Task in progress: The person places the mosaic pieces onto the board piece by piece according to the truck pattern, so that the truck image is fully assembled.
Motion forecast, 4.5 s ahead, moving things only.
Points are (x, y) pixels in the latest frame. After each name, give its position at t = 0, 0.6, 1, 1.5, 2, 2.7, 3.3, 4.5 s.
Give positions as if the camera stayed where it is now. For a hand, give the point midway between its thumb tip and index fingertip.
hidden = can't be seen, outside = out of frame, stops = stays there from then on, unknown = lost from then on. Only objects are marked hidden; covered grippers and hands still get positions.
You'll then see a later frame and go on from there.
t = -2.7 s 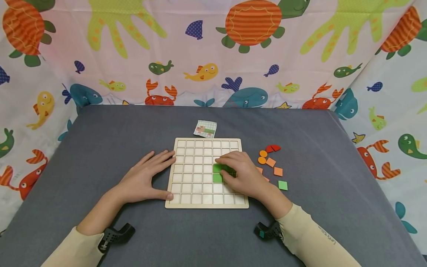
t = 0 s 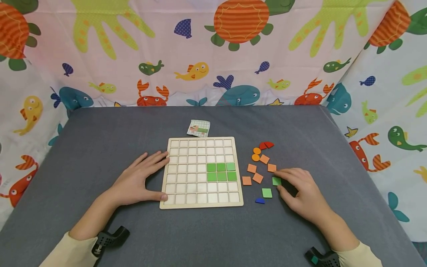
green square tile: (277, 181) (276, 180) (272, 179) (261, 174) (246, 170) (221, 168) (203, 167) (202, 168)
right hand: (276, 180) (276, 180) (272, 178) (261, 175) (245, 170) (221, 168) (203, 165) (203, 166)

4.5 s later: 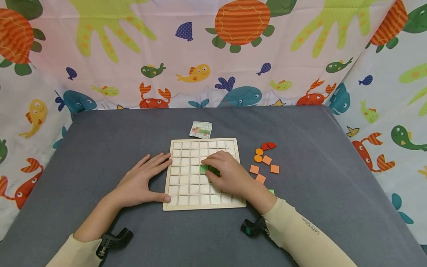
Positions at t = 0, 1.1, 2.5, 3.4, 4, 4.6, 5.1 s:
green square tile: (271, 193) hidden (270, 192) (251, 184) (228, 178) (206, 177) (205, 176)
right hand: (205, 167) (245, 179) (268, 192) (250, 185) (227, 178) (206, 177) (204, 176)

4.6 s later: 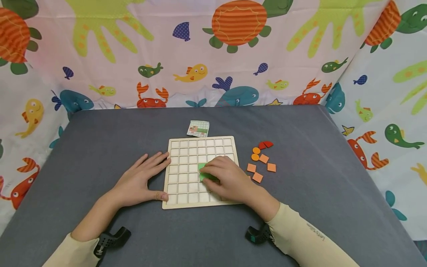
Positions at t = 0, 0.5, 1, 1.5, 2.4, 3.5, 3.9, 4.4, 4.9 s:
orange square tile: (247, 179) (247, 179) (247, 179) (247, 179) (247, 179) (240, 176) (227, 175) (206, 175) (192, 174)
right hand: (203, 176) (202, 175) (203, 176) (211, 174) (243, 179) (237, 177) (224, 176) (205, 176) (190, 176)

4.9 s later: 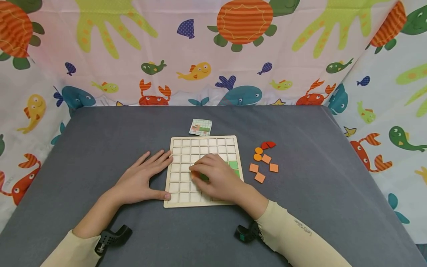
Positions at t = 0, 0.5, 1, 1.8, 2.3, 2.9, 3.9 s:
right hand: (193, 175) (192, 175) (193, 175) (214, 172) (234, 169) (251, 168) (251, 167)

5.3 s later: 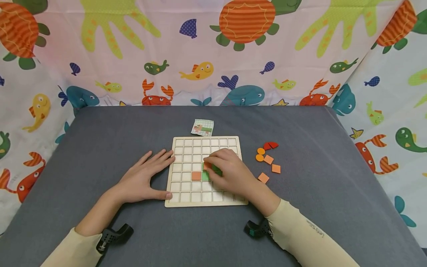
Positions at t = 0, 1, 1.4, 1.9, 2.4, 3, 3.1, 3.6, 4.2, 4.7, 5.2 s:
orange square tile: (208, 165) (197, 165) stops
right hand: (207, 166) (195, 165) (196, 165) (199, 165) (210, 165) (231, 168) (234, 168) (248, 172) (264, 178) (265, 179) (260, 176)

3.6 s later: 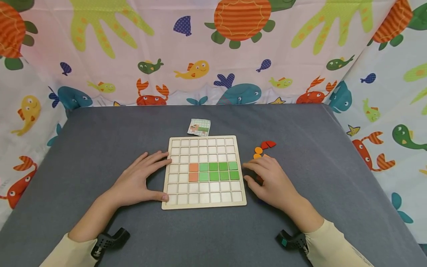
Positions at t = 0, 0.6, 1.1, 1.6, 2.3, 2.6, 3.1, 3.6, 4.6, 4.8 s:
orange square tile: hidden (261, 177) (261, 177) (258, 175) (238, 172) (227, 172) (212, 169) (204, 164) (193, 159) (194, 158)
right hand: (245, 172) (261, 178) (263, 178) (258, 176) (238, 173) (228, 172) (214, 171) (205, 165) (195, 159) (195, 158)

